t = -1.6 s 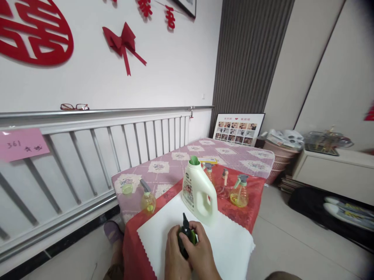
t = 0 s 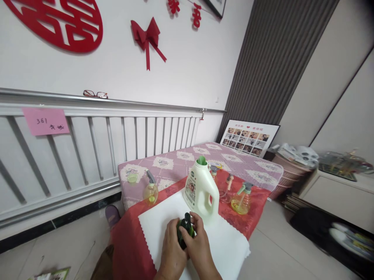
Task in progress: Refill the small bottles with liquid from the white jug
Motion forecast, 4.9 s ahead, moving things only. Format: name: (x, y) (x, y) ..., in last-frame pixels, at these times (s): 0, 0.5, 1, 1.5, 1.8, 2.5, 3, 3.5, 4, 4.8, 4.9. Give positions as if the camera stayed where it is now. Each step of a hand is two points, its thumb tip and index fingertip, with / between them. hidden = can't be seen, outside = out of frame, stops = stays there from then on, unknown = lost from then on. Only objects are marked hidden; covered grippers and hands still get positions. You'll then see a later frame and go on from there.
black pump head: (188, 221) (188, 221) (187, 219) (186, 217) (185, 217) (186, 221) (212, 190) (152, 205) (156, 215) stops
left hand: (185, 235)/(178, 219) (183, 234)/(178, 219) (183, 235)/(178, 220) (184, 234)/(178, 219) (185, 236)/(178, 219) (186, 238)/(178, 219) (188, 243)/(178, 219) (185, 254)/(174, 219) (186, 258)/(175, 225) (181, 256)/(169, 222) (180, 254)/(167, 221)
right hand: (184, 226)/(188, 213) (182, 226)/(184, 219) (181, 225)/(184, 222) (180, 226)/(181, 220) (181, 227)/(186, 215) (183, 225)/(183, 221) (204, 195)/(206, 186) (160, 203)/(153, 204) (153, 213)/(154, 209) (223, 190)/(225, 190) (218, 191)/(219, 192)

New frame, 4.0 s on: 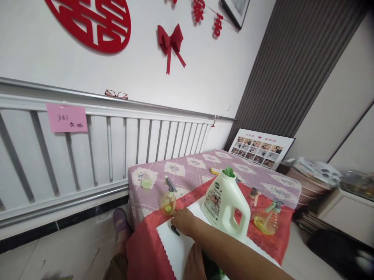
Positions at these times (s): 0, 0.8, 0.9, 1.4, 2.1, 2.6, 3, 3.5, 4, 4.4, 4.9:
small dark green bottle: (213, 268) (209, 259) (207, 257) (201, 253) (203, 254) (203, 254) stops
white jug with green spout: (226, 205) (226, 205) (226, 205) (235, 211) (298, 267) (303, 272) (308, 277) outside (314, 278) stops
left hand: outside/(197, 243) outside/(191, 240) outside/(189, 239) (204, 271)/(186, 240) (201, 271)/(187, 239) (201, 272)/(188, 239) (202, 273)/(189, 239) stops
right hand: (173, 227)/(173, 223) (260, 210)/(258, 210) (254, 211)/(250, 211) (250, 213)/(248, 213) (315, 251)/(307, 254) unknown

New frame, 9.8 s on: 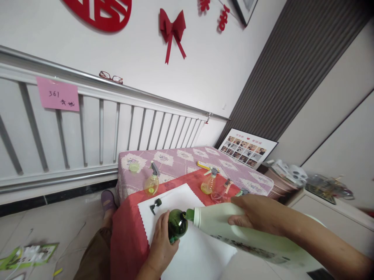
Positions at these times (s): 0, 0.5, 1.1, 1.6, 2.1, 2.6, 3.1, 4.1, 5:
white jug with green spout: (248, 232) (249, 233) (249, 233) (249, 234) (249, 234) (249, 234) (250, 235) (251, 235) (252, 245)
right hand: (232, 217)/(238, 217) (233, 217)/(238, 217) (232, 218)/(237, 217) (232, 217)/(237, 217) (232, 218)/(238, 218) (232, 218)/(237, 217) (231, 218)/(236, 217) (233, 218)/(237, 217) (238, 223)/(238, 220)

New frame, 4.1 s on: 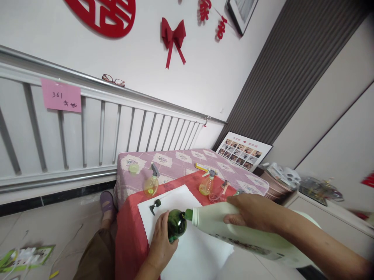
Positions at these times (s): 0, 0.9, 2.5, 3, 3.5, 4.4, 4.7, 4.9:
small dark green bottle: (176, 225) (175, 226) hidden hidden (176, 235) (176, 231) stops
black pump head: (155, 205) (155, 205) hidden hidden (184, 185) (190, 215) stops
white jug with green spout: (246, 231) (247, 241) (209, 199) stops
right hand: (229, 216)/(233, 215) (234, 221)/(234, 219) (153, 206)/(153, 202) (151, 204)/(154, 200) (178, 188)/(179, 181) (187, 220)/(184, 210) (182, 221)/(184, 215) (182, 223)/(185, 207)

